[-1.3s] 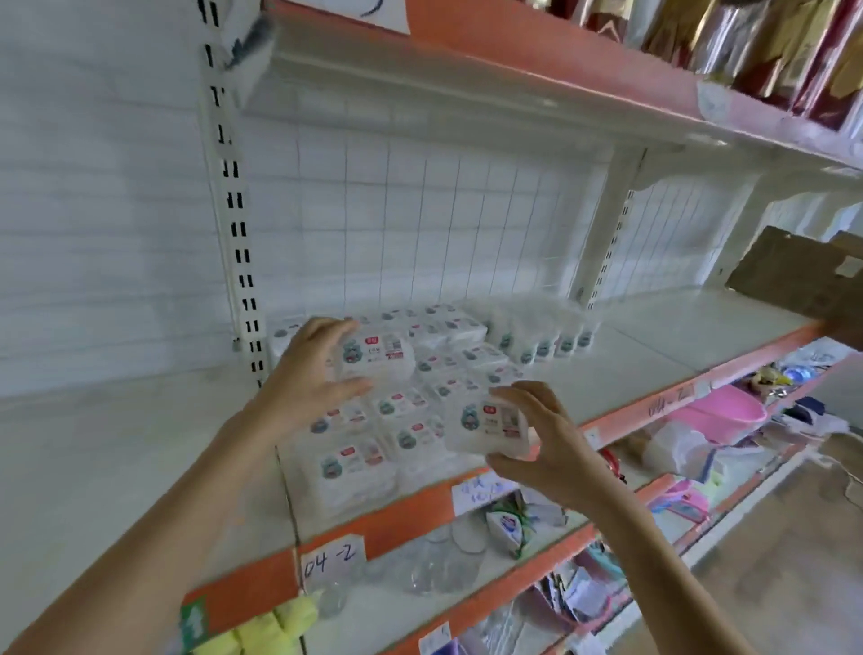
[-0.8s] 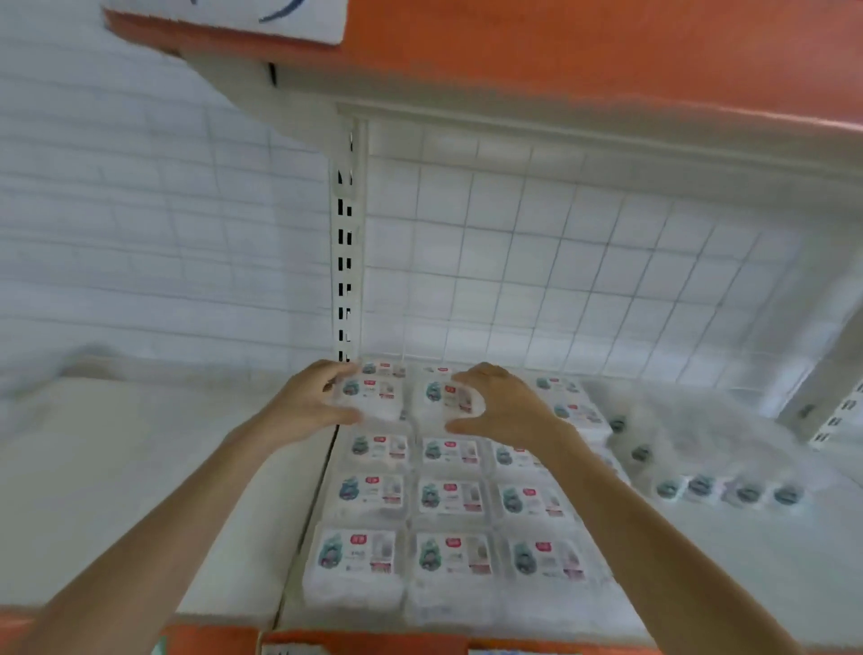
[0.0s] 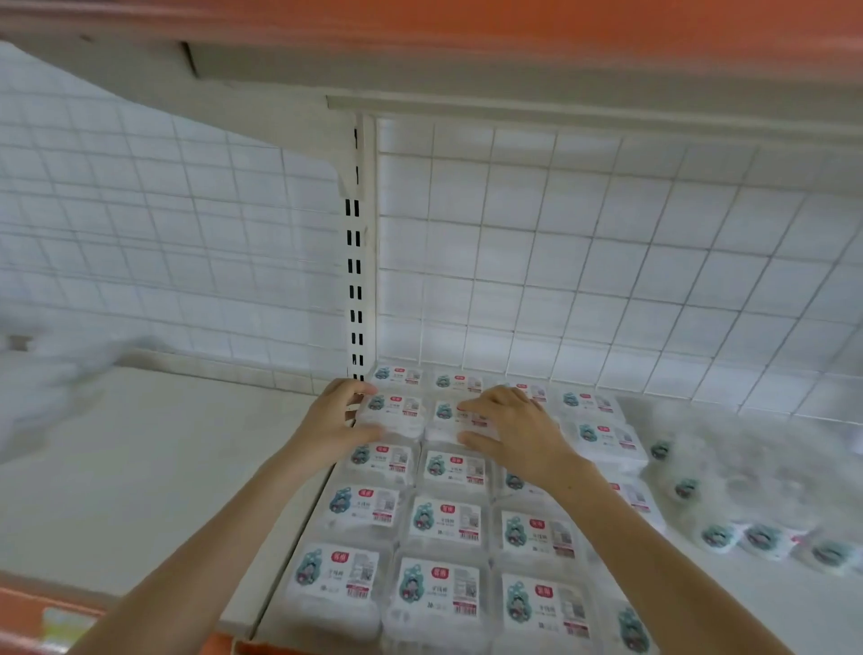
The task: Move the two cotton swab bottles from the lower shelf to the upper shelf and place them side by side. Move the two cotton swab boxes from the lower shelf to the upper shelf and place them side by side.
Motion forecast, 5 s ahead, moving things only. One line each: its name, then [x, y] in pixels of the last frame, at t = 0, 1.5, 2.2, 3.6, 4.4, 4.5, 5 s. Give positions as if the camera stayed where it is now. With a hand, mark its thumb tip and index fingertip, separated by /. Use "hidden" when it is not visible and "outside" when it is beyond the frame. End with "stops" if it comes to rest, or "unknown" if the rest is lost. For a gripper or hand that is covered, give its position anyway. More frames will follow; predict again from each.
left hand: [389, 429]/[379, 388] outside unknown
right hand: [458, 429]/[457, 398] outside unknown

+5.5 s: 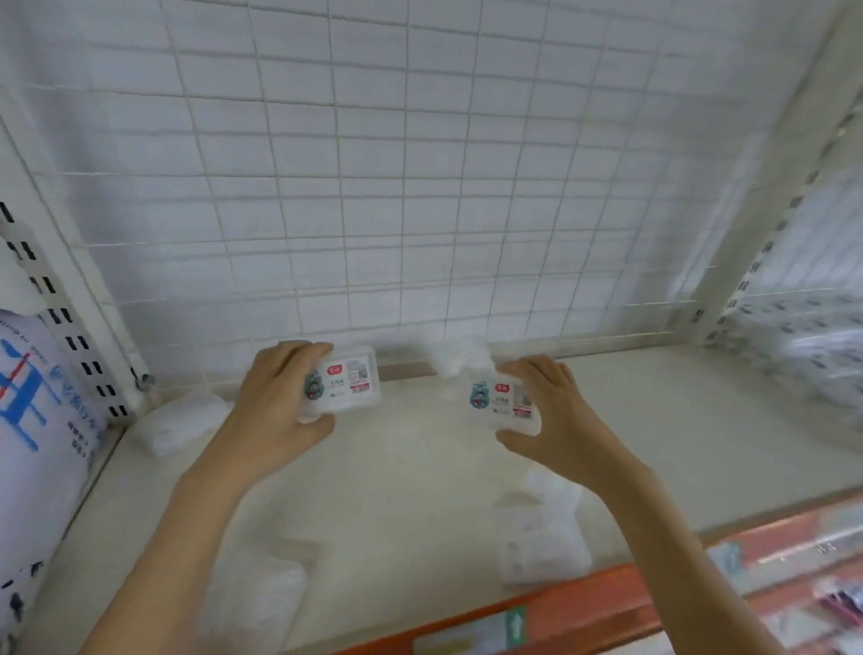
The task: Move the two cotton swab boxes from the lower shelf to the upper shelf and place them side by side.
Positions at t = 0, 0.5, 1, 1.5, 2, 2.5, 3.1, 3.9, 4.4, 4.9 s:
clear plastic swab box with label: [340, 381] [821, 567] outside outside outside outside stops
clear plastic swab box with label: [500, 401] outside outside outside outside outside outside outside outside outside
left hand: [329, 416]/[327, 348] [835, 626]/[802, 510] outside outside outside outside outside outside outside outside
right hand: [494, 428]/[496, 363] outside outside outside outside outside outside outside outside outside

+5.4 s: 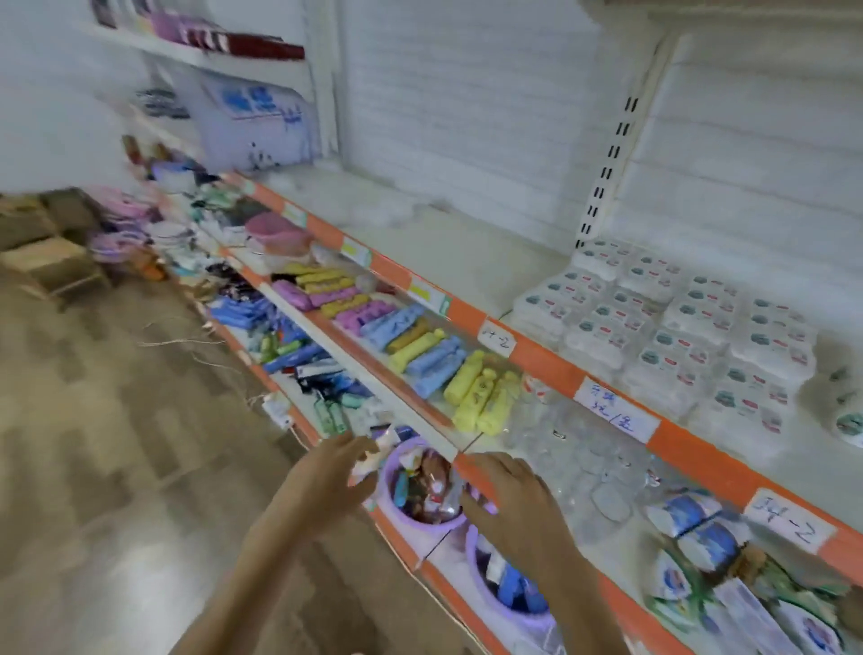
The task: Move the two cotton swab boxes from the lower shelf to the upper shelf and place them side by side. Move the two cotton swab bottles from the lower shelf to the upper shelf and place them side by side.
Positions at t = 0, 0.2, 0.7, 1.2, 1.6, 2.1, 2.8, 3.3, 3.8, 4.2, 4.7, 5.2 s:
clear plastic swab box with label: hidden hidden hidden hidden [377, 172] [388, 188] [375, 192] [375, 193] [381, 185] [372, 179] [347, 320] [389, 451]
clear plastic swab box with label: hidden hidden hidden hidden [373, 190] [387, 203] [405, 206] [403, 208] [409, 204] [386, 230] [310, 365] [321, 538]
left hand: [376, 468]/[381, 440] [280, 441]/[288, 419] [185, 331]/[193, 318] [276, 230]/[283, 222] [326, 172]/[338, 177] [380, 206]/[394, 193] [378, 178]/[381, 195] [365, 200]/[391, 196] [373, 199]/[390, 175] [356, 186]/[388, 168] [324, 323]/[366, 306] [370, 446]/[412, 434]
right hand: [465, 490]/[456, 457] [362, 454]/[360, 424] [250, 327]/[251, 307] [345, 217]/[346, 203] [383, 192]/[384, 185] [383, 213]/[389, 195] [420, 192]/[416, 208] [391, 211]/[419, 200] [404, 216]/[420, 191] [377, 240]/[407, 217] [299, 370]/[335, 359] [309, 526]/[358, 550]

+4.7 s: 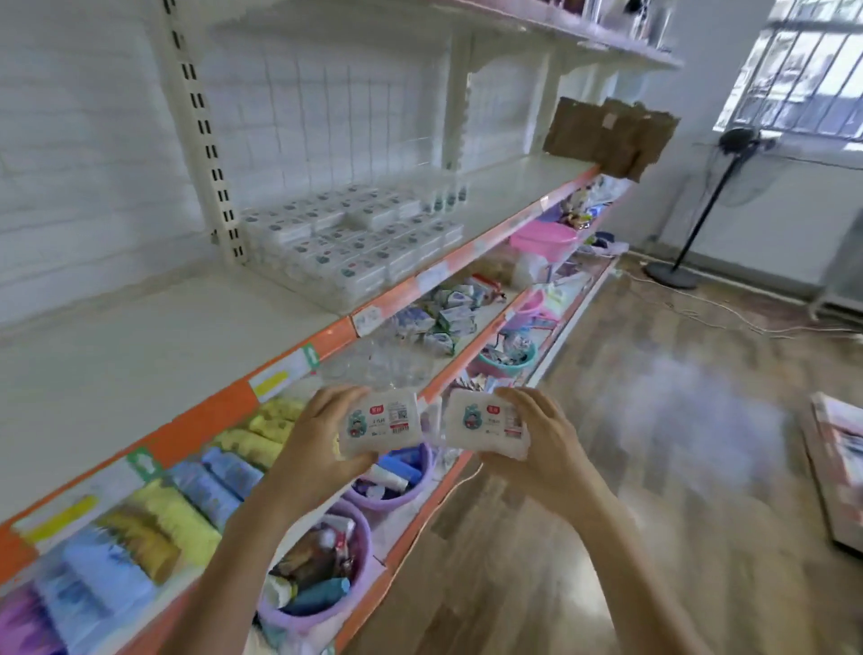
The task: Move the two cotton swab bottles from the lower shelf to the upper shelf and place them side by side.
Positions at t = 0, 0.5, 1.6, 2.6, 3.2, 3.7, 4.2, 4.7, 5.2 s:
clear plastic swab box with label: [380, 423] [519, 378] [450, 208] [314, 229] [313, 236] [319, 231] [319, 231] hidden hidden
clear plastic swab box with label: [487, 423] [600, 399] [483, 206] [345, 223] [346, 222] [350, 221] [350, 221] hidden hidden
left hand: [380, 456]/[370, 392] [513, 399]/[521, 347] [455, 223]/[438, 190] [321, 240]/[289, 223] [322, 245]/[289, 226] [338, 218]/[314, 204] [469, 358]/[463, 348] [531, 523]/[505, 546] outside
right hand: [478, 453]/[491, 384] [591, 418]/[605, 366] [487, 222]/[476, 194] [354, 232]/[337, 214] [354, 227]/[335, 215] [378, 208]/[362, 198] [490, 302]/[475, 303] [515, 424]/[469, 449] outside

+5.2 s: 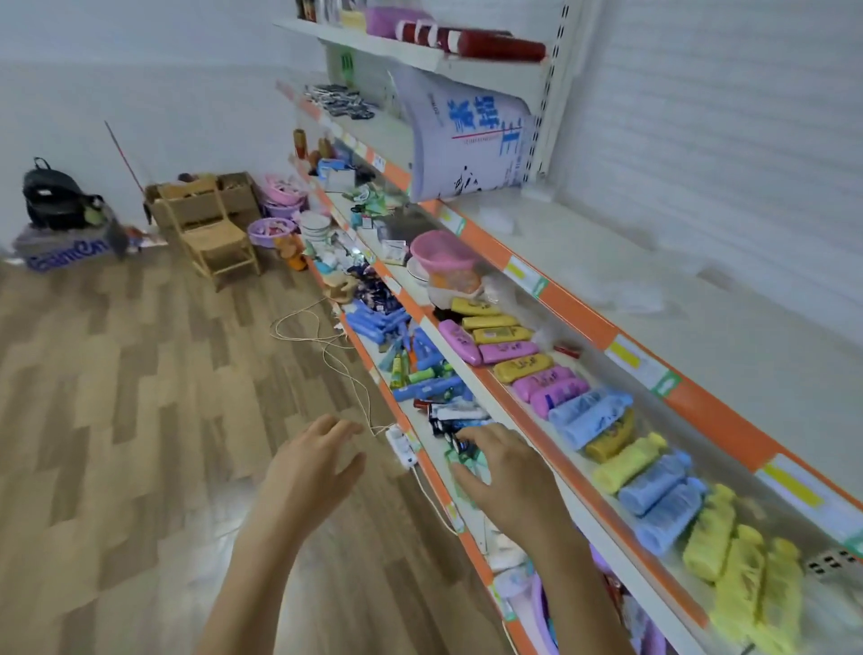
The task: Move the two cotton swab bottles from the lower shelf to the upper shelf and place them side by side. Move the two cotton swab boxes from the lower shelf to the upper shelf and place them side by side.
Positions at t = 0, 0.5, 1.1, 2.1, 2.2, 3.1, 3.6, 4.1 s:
clear plastic swab box with label: [495, 220] [495, 220] [512, 230] [552, 223] [552, 220] [556, 228] [620, 261] [743, 505]
clear plastic swab box with label: [597, 294] [597, 294] [582, 292] [583, 259] [581, 257] [585, 257] [665, 317] outside
left hand: [363, 453]/[364, 430] [459, 272]/[465, 258] [513, 237]/[528, 218] [561, 186]/[572, 213] [560, 188]/[573, 214] [543, 235]/[567, 216] [592, 269]/[636, 242] [691, 491]/[799, 494]
right hand: [452, 453]/[453, 420] [519, 277]/[521, 265] [551, 274]/[566, 260] [578, 232]/[585, 226] [568, 234]/[586, 223] [566, 251]/[597, 233] [626, 308]/[682, 281] [709, 646]/outside

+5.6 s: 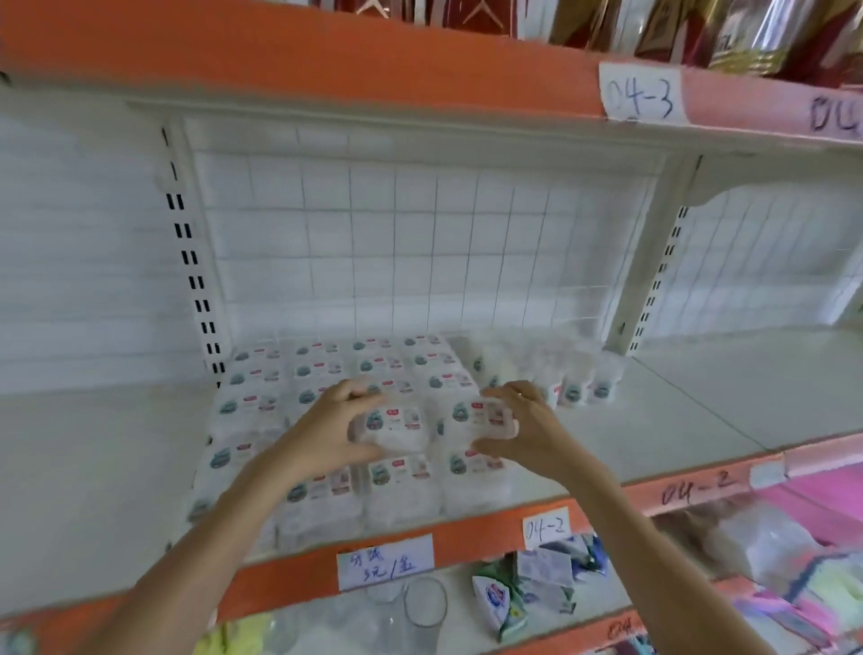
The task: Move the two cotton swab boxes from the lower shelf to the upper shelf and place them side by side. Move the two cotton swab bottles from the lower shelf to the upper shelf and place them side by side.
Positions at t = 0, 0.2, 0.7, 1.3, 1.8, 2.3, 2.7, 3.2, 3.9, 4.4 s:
clear plastic swab box with label: [476, 421] [467, 414] [460, 414] [465, 415] [465, 415] hidden hidden hidden hidden hidden
left hand: [392, 447]/[391, 386] [399, 445]/[392, 386] [401, 435]/[385, 395] [379, 453]/[366, 430] outside outside unknown
right hand: [471, 444]/[479, 389] [466, 440]/[466, 382] [464, 429]/[462, 396] [485, 454]/[485, 420] outside outside outside outside outside outside

